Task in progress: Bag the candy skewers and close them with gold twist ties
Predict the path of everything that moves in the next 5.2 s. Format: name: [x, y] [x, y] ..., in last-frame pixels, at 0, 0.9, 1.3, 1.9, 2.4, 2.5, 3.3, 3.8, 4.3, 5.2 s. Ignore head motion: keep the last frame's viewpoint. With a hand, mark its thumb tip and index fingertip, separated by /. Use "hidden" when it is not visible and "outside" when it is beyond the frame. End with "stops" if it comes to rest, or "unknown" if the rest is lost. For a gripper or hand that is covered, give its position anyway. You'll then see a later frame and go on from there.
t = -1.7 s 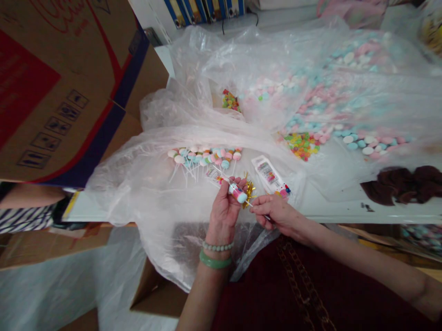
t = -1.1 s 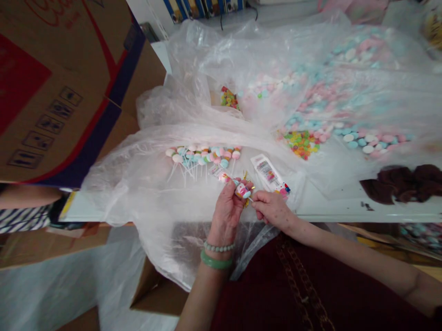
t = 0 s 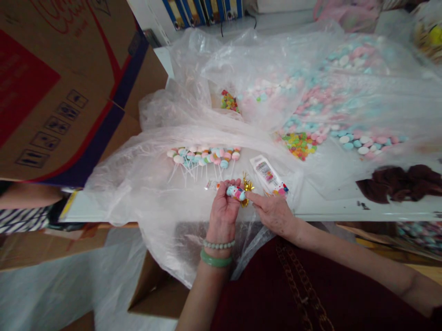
blue-and-pink marshmallow skewer: [235, 193] [235, 194] [238, 192] [236, 192] [239, 189] [240, 189] [240, 187] [242, 186] [245, 183] [237, 182]
clear printed candy bag: hidden hidden [229, 188] [227, 189] [230, 185] [230, 186] [233, 184] [236, 185] [239, 181] [234, 179]
right hand: [255, 204]/[244, 196] [258, 210]/[243, 200] [255, 202]/[245, 195] [255, 205]/[246, 201] [259, 199]/[252, 189] [259, 199]/[251, 190] [260, 198]/[251, 191] [259, 197]/[251, 192] [260, 191]/[257, 196] [254, 195]/[254, 198]

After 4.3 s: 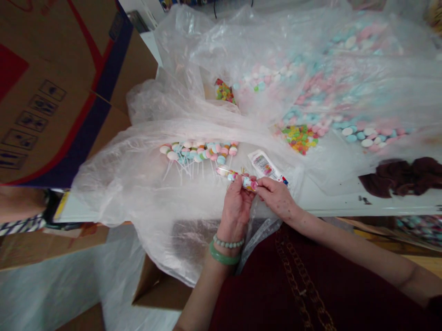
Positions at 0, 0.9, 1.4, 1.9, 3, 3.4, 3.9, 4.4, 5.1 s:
blue-and-pink marshmallow skewer: [243, 180] [235, 179] [235, 179] [230, 188] [214, 177] [217, 177] [218, 177] [225, 176] [235, 174]
clear printed candy bag: [237, 177] [231, 176] [231, 177] [227, 187] [214, 174] [216, 174] [217, 174] [224, 173] [234, 171]
gold twist tie: hidden hidden hidden hidden hidden [244, 172] [246, 174] [245, 177] [238, 192]
left hand: [241, 176]/[247, 177] [250, 180]/[255, 178] [250, 183]/[261, 185] [250, 185]/[253, 183] [217, 196]/[217, 203] [222, 191]/[223, 199] [225, 191]/[224, 200] unknown
right hand: [259, 188]/[256, 193] [253, 192]/[253, 195] [251, 197]/[254, 206] [247, 194]/[250, 199] [247, 175]/[246, 177] [251, 174]/[250, 177] [254, 177]/[250, 178] [246, 188]/[245, 188] [244, 192]/[247, 198]

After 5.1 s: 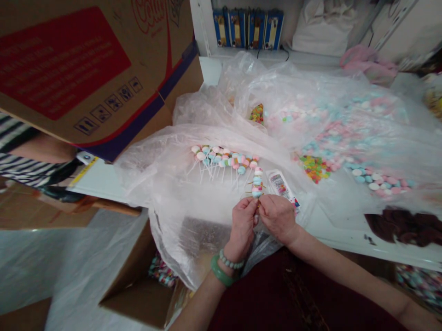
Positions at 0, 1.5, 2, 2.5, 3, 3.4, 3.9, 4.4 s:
blue-and-pink marshmallow skewer: [257, 184] [259, 187] [260, 186] [282, 220] [266, 217] [253, 214] hidden hidden
clear printed candy bag: [257, 181] [259, 184] [261, 184] [285, 218] [266, 219] [251, 219] hidden hidden
gold twist tie: [256, 200] [260, 202] [259, 207] [266, 234] hidden hidden hidden hidden
left hand: [260, 199]/[258, 207] [258, 202]/[256, 209] [258, 201]/[255, 209] [270, 229]/[268, 232] [272, 214]/[275, 220] [248, 197]/[264, 210] [213, 233]/[216, 217] unknown
right hand: [262, 202]/[263, 209] [263, 206]/[257, 197] [259, 204]/[265, 206] [266, 229]/[263, 229] [278, 213]/[278, 220] [259, 205]/[266, 208] [249, 214]/[251, 218] [294, 192]/[292, 193]

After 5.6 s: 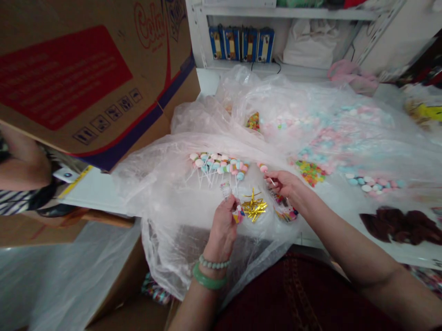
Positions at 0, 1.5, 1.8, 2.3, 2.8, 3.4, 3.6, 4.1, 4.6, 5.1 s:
pink-and-white marshmallow skewer: [265, 171] [260, 200] [260, 205] [259, 207] [258, 205] [258, 205] [260, 207] [256, 203] [255, 204] [252, 204]
clear printed candy bag: [231, 202] [229, 193] [237, 191] [241, 189] [238, 192] [242, 189] [243, 193] [240, 192] [245, 188] [237, 189]
left hand: [234, 194]/[236, 202] [230, 189]/[232, 193] [244, 191]/[245, 193] [249, 196]/[250, 195] [249, 196]/[248, 197] [250, 196]/[251, 198] [251, 198]/[250, 199] [246, 193]/[248, 197] [251, 195]/[253, 196] [242, 190]/[238, 187]
right hand: [265, 174]/[269, 177] [287, 217]/[285, 222] [285, 217]/[281, 222] [274, 226]/[276, 231] [278, 217]/[276, 222] [273, 220]/[273, 224] [274, 223]/[272, 224] [272, 221]/[273, 222] [269, 224]/[268, 222] [269, 220]/[270, 223]

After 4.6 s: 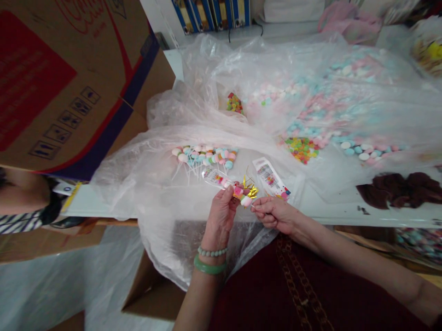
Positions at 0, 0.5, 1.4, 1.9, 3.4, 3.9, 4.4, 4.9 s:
pink-and-white marshmallow skewer: [238, 194] [237, 194] [240, 194] [241, 192] [245, 191] [245, 193] [246, 192] [247, 182]
clear printed candy bag: [220, 181] [213, 184] [218, 182] [222, 183] [229, 180] [227, 180] [231, 177] [234, 172]
left hand: [233, 186]/[238, 185] [224, 182]/[221, 179] [226, 181]/[225, 178] [231, 181]/[231, 179] [238, 179]/[242, 180] [239, 181]/[240, 178] [242, 180]/[244, 176] [247, 179]/[249, 180]
right hand: [254, 212]/[254, 210] [257, 207]/[258, 209] [257, 209]/[264, 209] [258, 205]/[260, 208] [262, 202]/[254, 190] [261, 211]/[261, 209] [259, 206]/[263, 207] [261, 195]/[263, 199]

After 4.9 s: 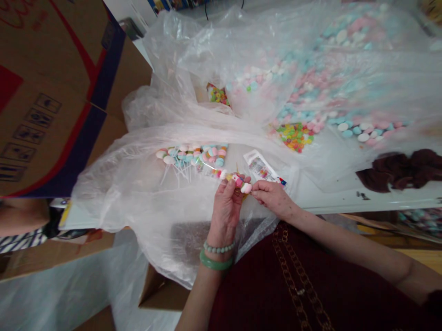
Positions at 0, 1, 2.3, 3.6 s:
clear printed candy bag: [220, 173] [225, 180] [225, 181] [238, 180]
left hand: [235, 179]/[237, 178] [231, 178]/[237, 182] [247, 187]/[248, 187] [237, 199]/[240, 208]
right hand: [252, 193]/[254, 197] [256, 193]/[259, 194] [253, 194]/[245, 195] [227, 194]/[233, 189]

